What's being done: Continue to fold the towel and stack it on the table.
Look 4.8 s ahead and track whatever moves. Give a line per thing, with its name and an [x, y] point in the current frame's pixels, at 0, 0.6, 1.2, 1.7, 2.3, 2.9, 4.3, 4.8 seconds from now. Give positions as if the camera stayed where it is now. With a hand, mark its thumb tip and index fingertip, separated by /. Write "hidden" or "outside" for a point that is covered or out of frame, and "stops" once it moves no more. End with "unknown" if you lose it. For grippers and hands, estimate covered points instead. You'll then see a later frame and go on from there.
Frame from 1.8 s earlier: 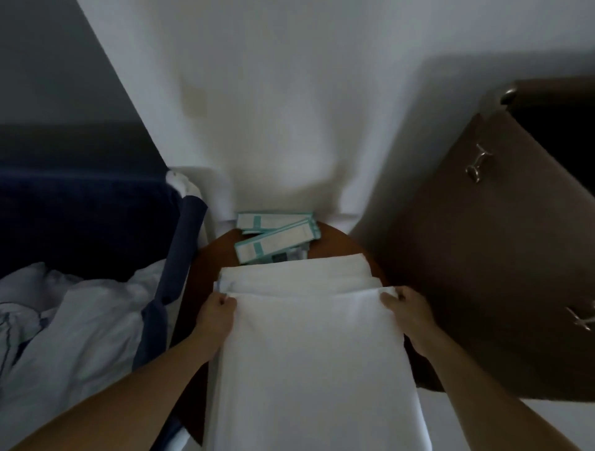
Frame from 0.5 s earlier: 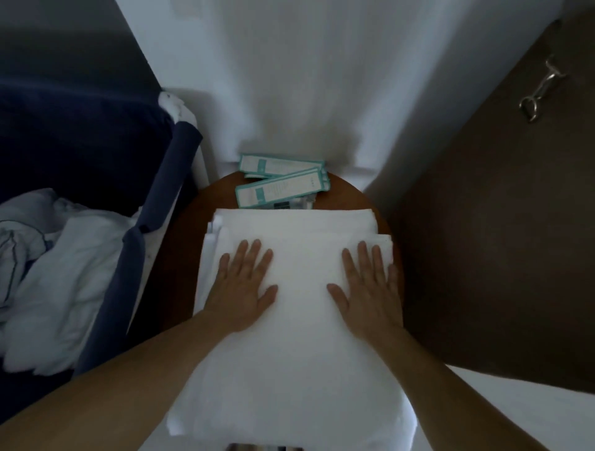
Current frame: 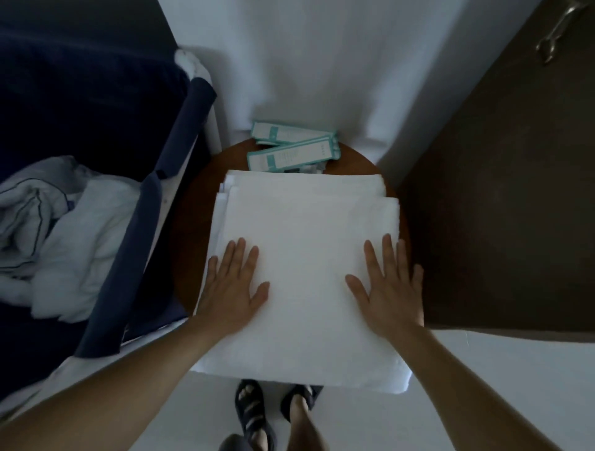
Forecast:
folded white towel: [307, 284] [305, 282] [301, 286] [301, 290] [298, 295] [303, 257] [302, 261] [292, 275]
left hand: [266, 282]/[252, 246] [228, 304]/[208, 284] [222, 308]/[201, 306] [223, 324]/[195, 319] [225, 336]/[215, 333] [225, 222]/[224, 226] [228, 293]/[213, 286] [266, 302]/[249, 258]
right hand: [352, 275]/[371, 240] [376, 312]/[402, 306] [372, 320]/[418, 330] [371, 330]/[376, 330] [365, 324]/[383, 323] [389, 240]/[393, 214] [380, 285]/[395, 289] [343, 285]/[369, 247]

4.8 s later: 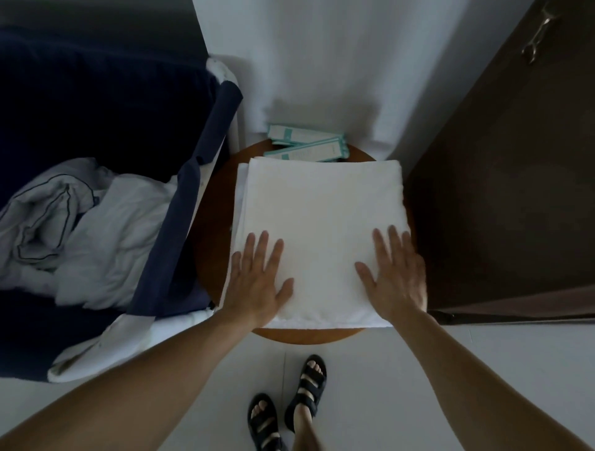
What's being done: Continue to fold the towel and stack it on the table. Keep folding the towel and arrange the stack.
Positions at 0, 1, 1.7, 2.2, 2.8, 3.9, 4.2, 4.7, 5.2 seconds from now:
loose white towel: [113, 239] [113, 239] [113, 239] [113, 239] [80, 211] hidden hidden hidden outside
left hand: [290, 277]/[274, 237] [211, 170]/[180, 131] outside [37, 193]/[37, 187] [47, 189]/[33, 174] unknown
right hand: [360, 261]/[382, 228] [270, 162]/[287, 122] [48, 179]/[56, 130] [117, 230]/[118, 192] [101, 182]/[105, 187] unknown

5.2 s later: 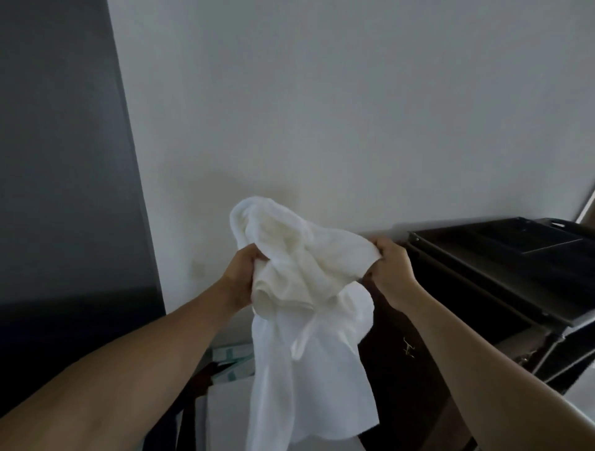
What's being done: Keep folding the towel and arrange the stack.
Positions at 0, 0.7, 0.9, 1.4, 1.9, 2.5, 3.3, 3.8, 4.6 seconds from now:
loose white towel: [307, 316] [315, 317] [316, 336] [319, 364] [320, 361] [311, 374] [305, 362] [304, 362] [304, 342]
left hand: [276, 256]/[286, 244] [279, 256]/[287, 265] [291, 288]/[288, 291] [335, 347]/[317, 265] [279, 246]/[274, 261] [298, 256]/[296, 274] [285, 252]/[287, 254] [289, 254]/[285, 259] [270, 198]/[271, 210]
right hand: [367, 268]/[357, 251] [334, 237]/[335, 241] [327, 223]/[325, 225] [318, 237]/[321, 242] [318, 252]/[330, 267] [299, 262]/[299, 253] [286, 241]/[285, 249] [285, 261]/[303, 272] [292, 248]/[300, 235]

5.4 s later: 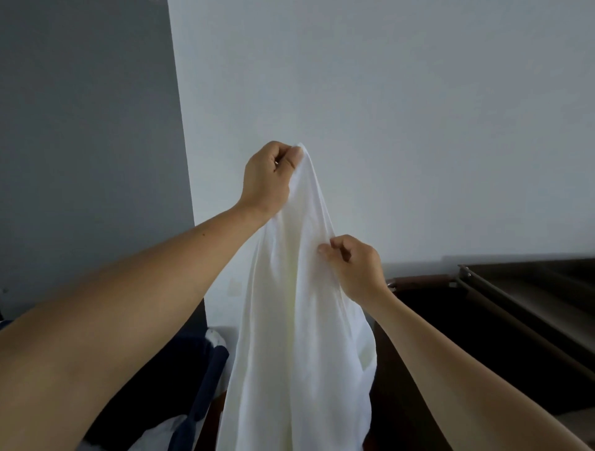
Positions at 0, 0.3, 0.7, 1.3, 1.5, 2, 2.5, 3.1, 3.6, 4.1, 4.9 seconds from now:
loose white towel: [297, 335] [293, 338] [301, 324] [296, 356] [295, 362] [275, 364] [286, 363] [299, 352] [302, 362] [300, 369] [305, 320]
left hand: [298, 146]/[292, 163] [289, 141]/[284, 158] [245, 135]/[246, 153] [228, 188]/[227, 205] [223, 204]/[223, 220] [232, 176]/[232, 193] [265, 169]/[266, 183] [251, 163]/[251, 179] [219, 201]/[220, 212] [316, 250]/[309, 257] [298, 139]/[303, 149]
right hand: [323, 246]/[326, 257] [322, 267]/[329, 273] [362, 215]/[364, 232] [347, 277]/[354, 278] [350, 285]/[357, 287] [326, 308]/[327, 304] [328, 307]/[328, 308] [352, 280]/[352, 278] [352, 253]/[349, 257] [314, 243]/[312, 245] [341, 233]/[353, 227]

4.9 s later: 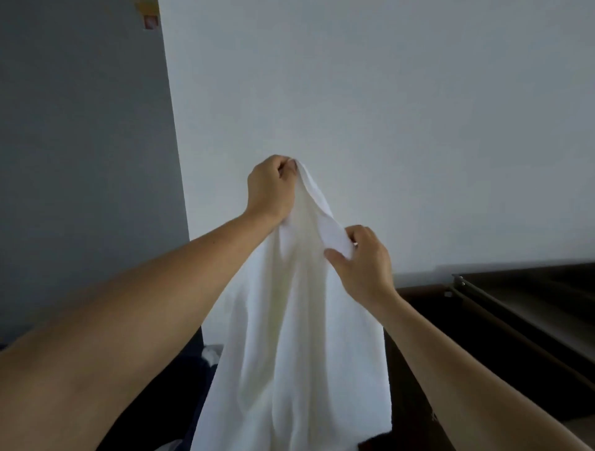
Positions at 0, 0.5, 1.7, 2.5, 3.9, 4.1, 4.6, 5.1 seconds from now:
loose white towel: [297, 335] [305, 354] [286, 348] [293, 353] [299, 385] [311, 390] [317, 407] [317, 411]
left hand: [286, 159]/[292, 167] [283, 177]/[291, 185] [254, 175]/[261, 188] [276, 183]/[280, 196] [277, 236]/[272, 243] [312, 251]/[310, 255] [337, 282]/[328, 275] [336, 289]/[338, 300]
right hand: [330, 247]/[342, 241] [289, 325]/[296, 305] [357, 334]/[357, 342] [326, 309]/[344, 326] [394, 310]/[394, 310] [363, 295]/[369, 297] [342, 287]/[344, 295] [339, 283]/[339, 296]

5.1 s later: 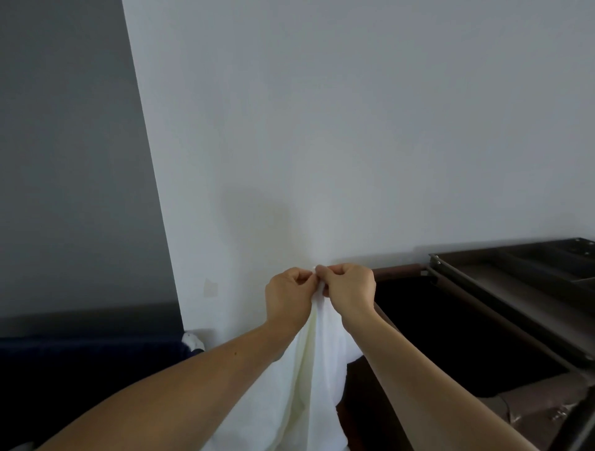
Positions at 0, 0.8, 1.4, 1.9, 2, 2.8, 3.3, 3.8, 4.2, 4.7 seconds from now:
loose white towel: [297, 391] [280, 330] [270, 305] [258, 327] [256, 332] [270, 291] [272, 283] [263, 295] [255, 295] [262, 293]
left hand: [316, 272]/[318, 282] [292, 177]/[294, 182] [236, 137]/[237, 141] [199, 196]/[200, 201] [199, 201]/[199, 204] [168, 151]/[171, 156] [142, 136]/[144, 141] [135, 145]/[139, 153] [124, 136]/[126, 145] [144, 150]/[144, 159]
right hand: [319, 265]/[319, 278] [316, 246]/[327, 223] [338, 299]/[352, 299] [353, 281]/[369, 295] [345, 303]/[358, 318] [368, 160]/[372, 158] [364, 131]/[364, 134] [357, 153]/[355, 156] [355, 145]/[354, 149] [341, 152]/[340, 152]

